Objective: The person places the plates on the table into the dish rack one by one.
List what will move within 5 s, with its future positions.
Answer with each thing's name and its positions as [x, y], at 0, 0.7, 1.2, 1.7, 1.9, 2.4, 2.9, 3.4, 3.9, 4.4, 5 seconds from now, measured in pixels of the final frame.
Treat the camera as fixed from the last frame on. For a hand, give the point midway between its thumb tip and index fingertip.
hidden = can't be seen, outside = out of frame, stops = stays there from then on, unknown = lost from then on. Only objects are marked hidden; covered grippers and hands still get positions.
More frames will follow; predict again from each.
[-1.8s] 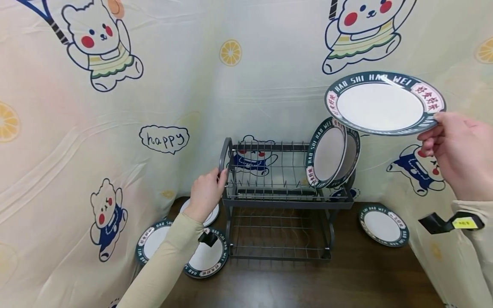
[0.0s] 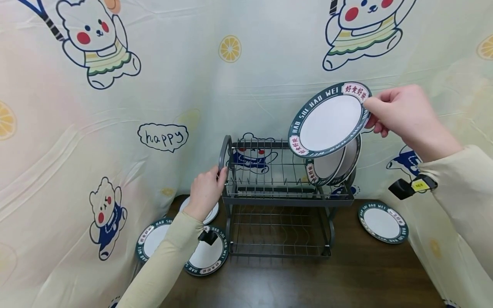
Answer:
white plate with green lettered rim: [330, 121] [324, 132] [322, 140] [315, 148] stops
right hand: [355, 107] [344, 113] [336, 117] [326, 124] [322, 126] [321, 127] [320, 125] [320, 122] [322, 123] [335, 125] [356, 145]

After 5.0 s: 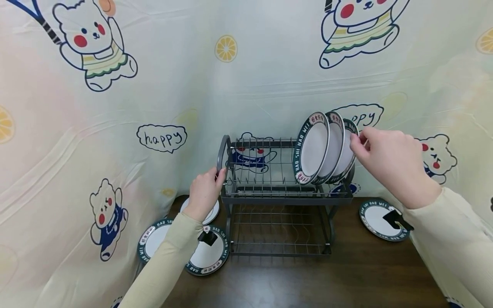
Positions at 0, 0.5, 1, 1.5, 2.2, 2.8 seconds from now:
right hand: [353, 143] [373, 161] [387, 180] [394, 200] [403, 216] [399, 224]

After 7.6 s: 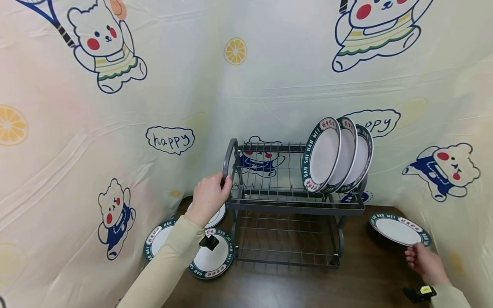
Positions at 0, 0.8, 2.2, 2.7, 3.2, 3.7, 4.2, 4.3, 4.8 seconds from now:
white plate with green lettered rim: [400, 230] [408, 216] [449, 179] [453, 165] [447, 154] [436, 139] [411, 129] [404, 128] [373, 123]
right hand: [405, 248] [419, 237] [488, 205] outside [488, 173] [479, 158] [453, 142] [446, 140] [418, 132]

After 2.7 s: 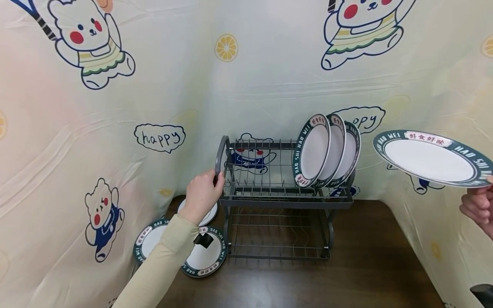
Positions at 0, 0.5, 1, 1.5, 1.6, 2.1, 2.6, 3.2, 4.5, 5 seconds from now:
white plate with green lettered rim: [434, 159] [428, 149] [418, 135] [396, 125] [390, 125] [361, 120] [346, 117] [336, 114] [306, 133] [298, 149]
right hand: [470, 181] [465, 166] [457, 152] [434, 138] [428, 135] [402, 128] [382, 121] [366, 112] [323, 119] [305, 130]

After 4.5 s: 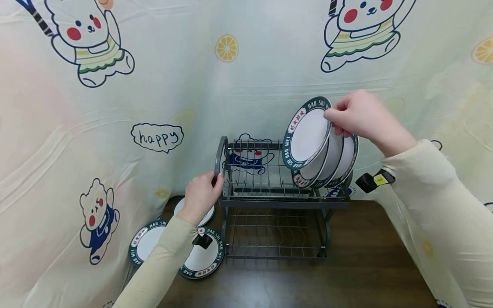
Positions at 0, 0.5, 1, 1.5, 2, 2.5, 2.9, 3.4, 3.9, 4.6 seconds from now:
white plate with green lettered rim: [307, 133] [299, 150] [295, 154] [294, 156] [292, 156] [296, 156] stops
right hand: [324, 120] [306, 131] [304, 133] [302, 132] [299, 130] [299, 127] [305, 128] [314, 128] [361, 129] [366, 166]

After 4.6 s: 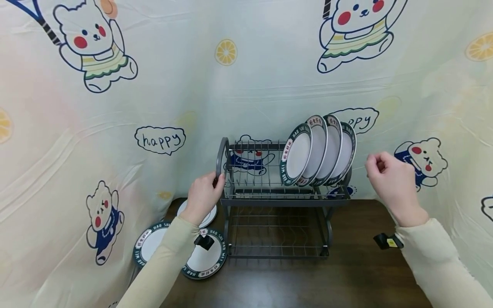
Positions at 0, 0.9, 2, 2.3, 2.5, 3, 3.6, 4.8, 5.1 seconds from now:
left hand: [215, 182] [212, 185] [182, 236] [175, 249] [171, 255] [172, 268] [175, 266] [176, 266] [173, 261]
right hand: [363, 163] [343, 180] stops

